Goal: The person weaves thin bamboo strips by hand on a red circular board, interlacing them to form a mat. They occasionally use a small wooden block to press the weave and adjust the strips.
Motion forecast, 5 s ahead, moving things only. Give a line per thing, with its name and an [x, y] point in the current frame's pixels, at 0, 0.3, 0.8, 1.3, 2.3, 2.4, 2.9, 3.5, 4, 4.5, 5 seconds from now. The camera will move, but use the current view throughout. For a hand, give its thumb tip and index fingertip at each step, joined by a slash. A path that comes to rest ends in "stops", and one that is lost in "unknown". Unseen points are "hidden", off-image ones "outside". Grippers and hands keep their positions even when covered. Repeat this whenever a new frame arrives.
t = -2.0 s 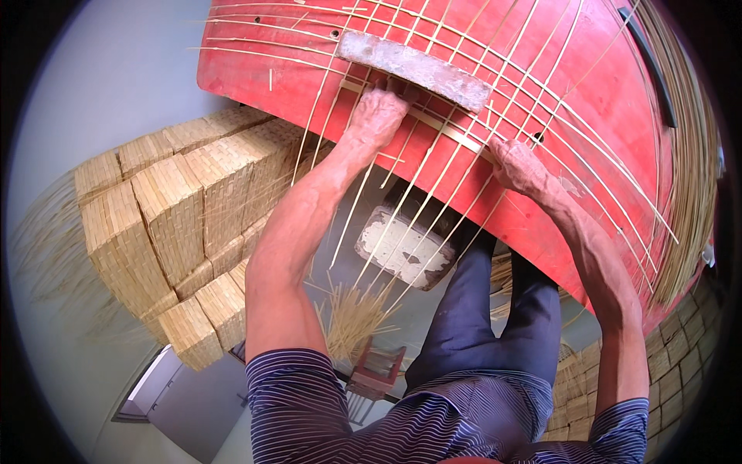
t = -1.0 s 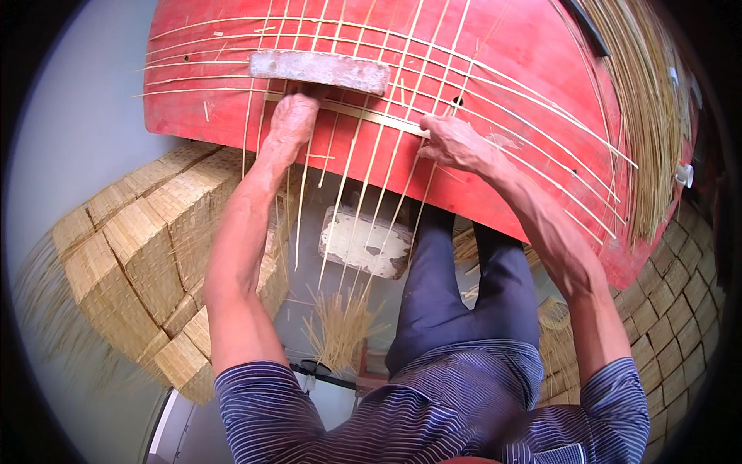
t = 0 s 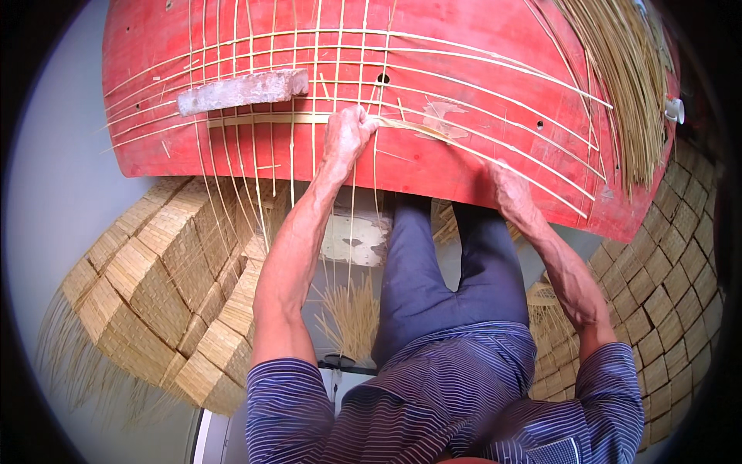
wide flat bamboo strip: [400, 124] [395, 124] [384, 123] [377, 121] [463, 146] [472, 147] [488, 146] [476, 146] [458, 140] [466, 153] [532, 172]
left hand: [376, 122]/[364, 128] [372, 123]/[360, 129] [378, 122]/[363, 128] [376, 121]/[367, 124] [385, 126]/[372, 132] [418, 136]/[406, 136] [455, 138]/[441, 138] [452, 134]/[438, 141] [455, 137]/[440, 139] [440, 137]/[429, 139] [445, 136]/[432, 140]
right hand: [492, 179]/[492, 169] [478, 183]/[473, 176] [412, 146]/[408, 147] [383, 135]/[384, 148] [543, 179]/[551, 190] [541, 173]/[549, 181] [533, 163]/[541, 165] [525, 164]/[524, 164] [470, 155]/[465, 167] [490, 171]/[487, 180] [587, 209]/[589, 197]

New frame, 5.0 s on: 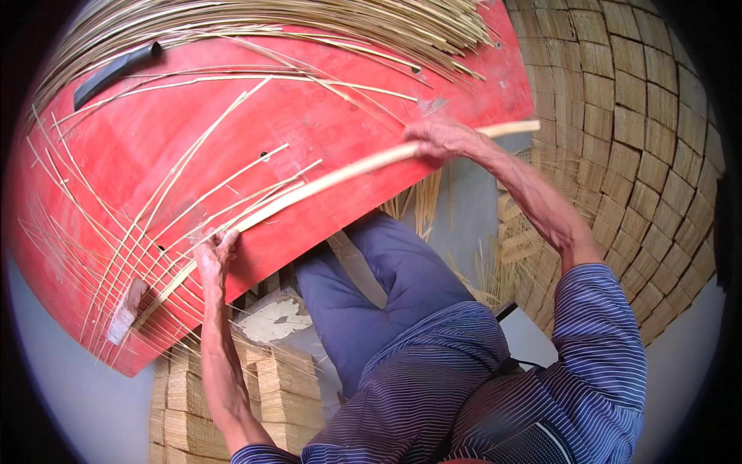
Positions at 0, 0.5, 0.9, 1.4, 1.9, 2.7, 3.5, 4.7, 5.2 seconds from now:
wide flat bamboo strip: [319, 184] [326, 170] [328, 168] [326, 169] [338, 160] [353, 156] [355, 155] [350, 148] [307, 114]
left hand: [233, 231]/[228, 243] [229, 234]/[224, 246] [231, 233]/[224, 245] [230, 232]/[224, 245] [230, 230]/[224, 244] [226, 233]/[219, 249] [224, 234]/[218, 250] [221, 230]/[213, 244] [212, 227]/[206, 238]
right hand: [421, 148]/[415, 134] [419, 136]/[423, 135] [416, 123]/[419, 124] [411, 124]/[414, 126] [394, 126]/[396, 129] [467, 108]/[473, 110] [470, 107]/[476, 111] [465, 94]/[463, 92] [436, 265]/[421, 261]

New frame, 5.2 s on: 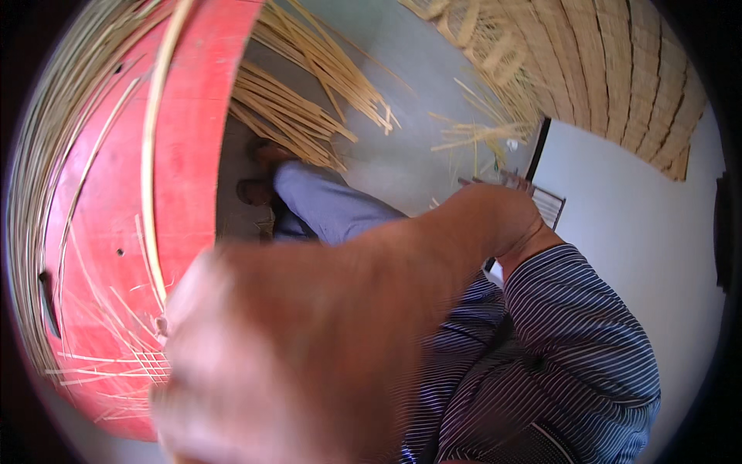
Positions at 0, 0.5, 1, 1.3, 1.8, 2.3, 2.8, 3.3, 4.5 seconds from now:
small bunch of wide bamboo strips: hidden hidden hidden [335, 49] [335, 49] [329, 43] [339, 37] [356, 44] [342, 49]
left hand: [169, 314]/[176, 322] [173, 334]/[179, 342] [379, 183]/[373, 183] [365, 172]/[360, 176] [370, 170]/[366, 175] [371, 168]/[367, 174] [369, 166]/[366, 171] [368, 159]/[365, 166] [368, 158]/[366, 165]
right hand: [250, 247]/[239, 250] [464, 207]/[444, 220] [379, 81]/[377, 81] [347, 72]/[349, 70] [347, 69]/[349, 65] [342, 65]/[340, 64] [350, 61]/[351, 58] [367, 61]/[369, 63] [345, 64]/[345, 59]

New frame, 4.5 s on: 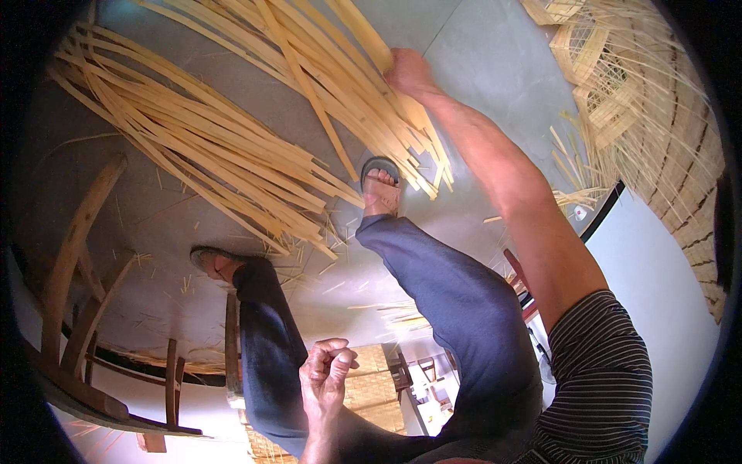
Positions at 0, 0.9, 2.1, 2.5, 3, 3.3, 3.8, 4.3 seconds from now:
small bunch of wide bamboo strips: [373, 46] [360, 37] [386, 29] [392, 38] [390, 37] outside hidden hidden
left hand: [348, 353]/[346, 346] [349, 351]/[347, 344] [340, 361]/[339, 353] [339, 361]/[339, 351] [340, 355]/[340, 347] [356, 319]/[352, 307] unknown
right hand: [387, 69]/[389, 59] [376, 74]/[378, 69] [399, 54]/[408, 48] [398, 53]/[407, 50] [396, 53]/[403, 52] [467, 91]/[464, 86] [556, 350]/[556, 339] [530, 428]/[539, 415]

